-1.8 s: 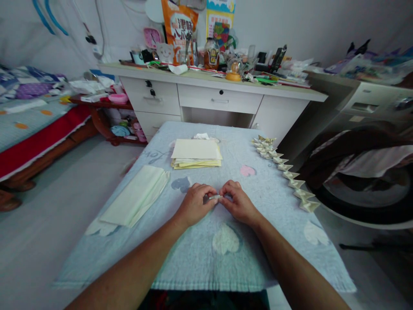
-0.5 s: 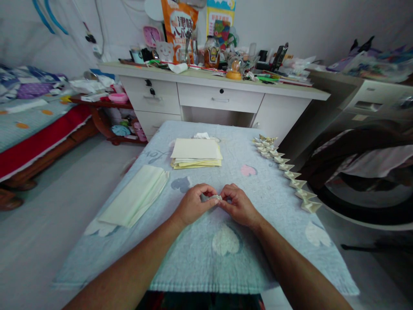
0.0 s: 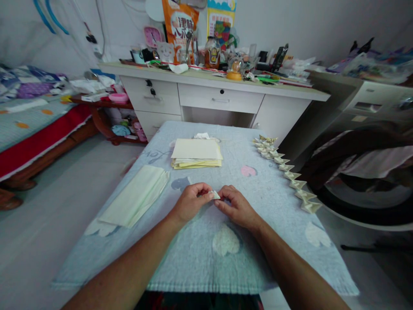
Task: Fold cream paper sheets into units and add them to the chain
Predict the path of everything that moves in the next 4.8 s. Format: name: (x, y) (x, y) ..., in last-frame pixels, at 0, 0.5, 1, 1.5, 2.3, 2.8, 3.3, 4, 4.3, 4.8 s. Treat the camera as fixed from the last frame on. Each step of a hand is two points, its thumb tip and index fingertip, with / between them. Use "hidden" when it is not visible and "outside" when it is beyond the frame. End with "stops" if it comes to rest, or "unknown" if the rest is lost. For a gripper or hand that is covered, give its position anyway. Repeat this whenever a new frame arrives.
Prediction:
left hand: (214, 194)/(212, 197) (216, 196)/(212, 198) (216, 197)/(214, 201) (218, 197)/(216, 200) (217, 201)/(214, 205) (215, 199)/(216, 198) (213, 193)/(208, 185) (213, 195)/(216, 184) (211, 200)/(217, 196) (215, 196)/(215, 193)
right hand: (214, 203)/(219, 206) (217, 197)/(223, 207) (216, 199)/(220, 205) (218, 197)/(223, 205) (217, 197)/(223, 204) (220, 195)/(224, 200) (219, 197)/(218, 200) (216, 200)/(216, 201) (217, 200)/(214, 190) (220, 195)/(219, 197)

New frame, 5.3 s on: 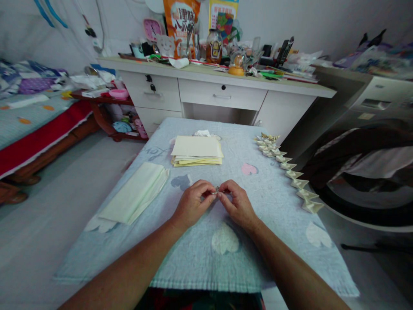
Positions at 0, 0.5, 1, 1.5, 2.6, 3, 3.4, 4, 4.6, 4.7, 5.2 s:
left hand: (215, 195)/(216, 194) (209, 185)/(211, 186) (209, 183)/(209, 185) (211, 185)/(211, 188) (216, 194)/(215, 193) (213, 192)/(212, 194) (213, 190)/(212, 196) (215, 194)/(214, 195) (212, 190)/(210, 194) (212, 190)/(210, 193) (210, 189)/(210, 183)
right hand: (220, 195)/(219, 195) (226, 190)/(221, 190) (226, 192)/(222, 192) (221, 194)/(220, 183) (220, 194)/(220, 197) (220, 196)/(221, 197) (220, 194)/(223, 198) (220, 196)/(222, 201) (221, 192)/(221, 200) (221, 193)/(223, 200) (222, 191)/(224, 197)

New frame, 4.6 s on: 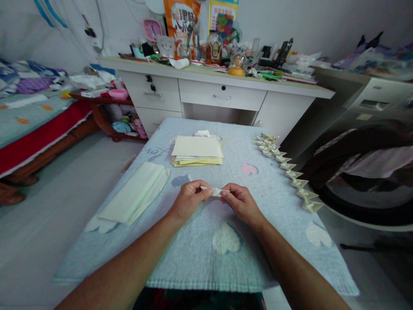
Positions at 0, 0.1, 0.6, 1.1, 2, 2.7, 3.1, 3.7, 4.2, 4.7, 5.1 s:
folded cream paper unit: (216, 191) (216, 191) (216, 189) (218, 189) (219, 193) (219, 194) (219, 195) (218, 197) (217, 201) stops
left hand: (213, 190)/(211, 194) (212, 190)/(210, 193) (210, 189)/(211, 183) (213, 194)/(213, 195) (219, 196)/(219, 190) (219, 198)/(217, 191) (220, 200)/(220, 192) (218, 206)/(215, 199) (215, 208)/(215, 203) (216, 204)/(216, 203) (217, 203)/(215, 202)
right hand: (222, 192)/(222, 200) (222, 192)/(223, 200) (222, 191)/(225, 197) (221, 191)/(222, 188) (222, 194)/(223, 192) (221, 195)/(223, 193) (221, 197)/(222, 194) (220, 201)/(221, 197) (220, 204)/(220, 200) stops

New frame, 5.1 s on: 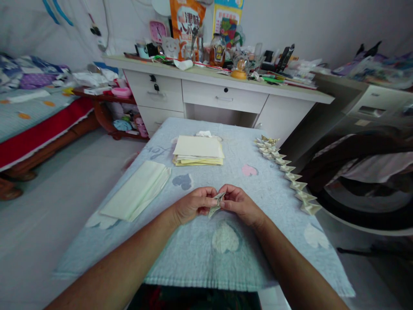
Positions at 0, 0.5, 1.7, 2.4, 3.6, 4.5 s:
folded cream paper unit: (217, 202) (219, 202) (219, 200) (221, 198) (219, 197) (245, 187)
left hand: (217, 203)/(216, 201) (218, 204)/(218, 201) (218, 199)/(219, 199) (219, 198)/(218, 198) (223, 205)/(218, 193) (221, 199)/(221, 189)
right hand: (221, 205)/(221, 199) (223, 203)/(223, 199) (221, 199)/(222, 197) (221, 194)/(224, 195) (225, 191)/(225, 193) (253, 183)/(251, 185)

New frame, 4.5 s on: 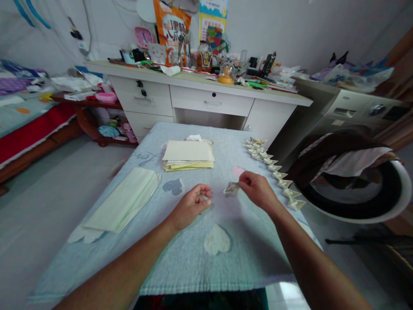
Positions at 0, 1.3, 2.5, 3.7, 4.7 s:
folded cream paper unit: (232, 189) (263, 160) (255, 154) stops
left hand: (211, 202)/(211, 192) (213, 208)/(213, 200) (193, 187)/(193, 187) (188, 184)/(189, 184) (170, 179)/(167, 174)
right hand: (242, 184)/(240, 186) (271, 161)/(270, 161) (193, 163)/(188, 161) (185, 163)/(184, 164) (175, 162)/(174, 162)

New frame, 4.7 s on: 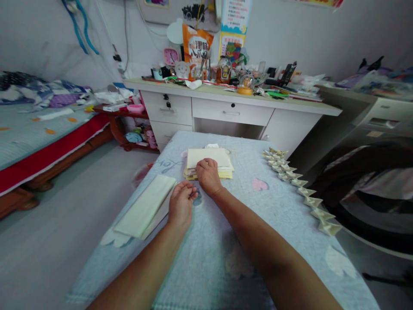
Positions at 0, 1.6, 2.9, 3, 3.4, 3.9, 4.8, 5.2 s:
cream paper sheet with writing: (209, 158) (237, 193) (227, 194) (228, 192) (229, 193) (228, 200) (229, 203) (232, 208)
left hand: (192, 188)/(189, 183) (218, 203)/(219, 184) (215, 196)/(216, 193) (207, 191)/(216, 193) (222, 204)/(220, 190) (221, 204)/(215, 184) (220, 203)/(211, 180) (222, 202)/(219, 191)
right hand: (195, 171)/(194, 171) (256, 166)/(256, 170) (243, 206)/(240, 206) (245, 202)/(242, 206) (243, 202)/(247, 204) (241, 203)/(247, 211) (242, 204)/(243, 192) (248, 200)/(247, 204)

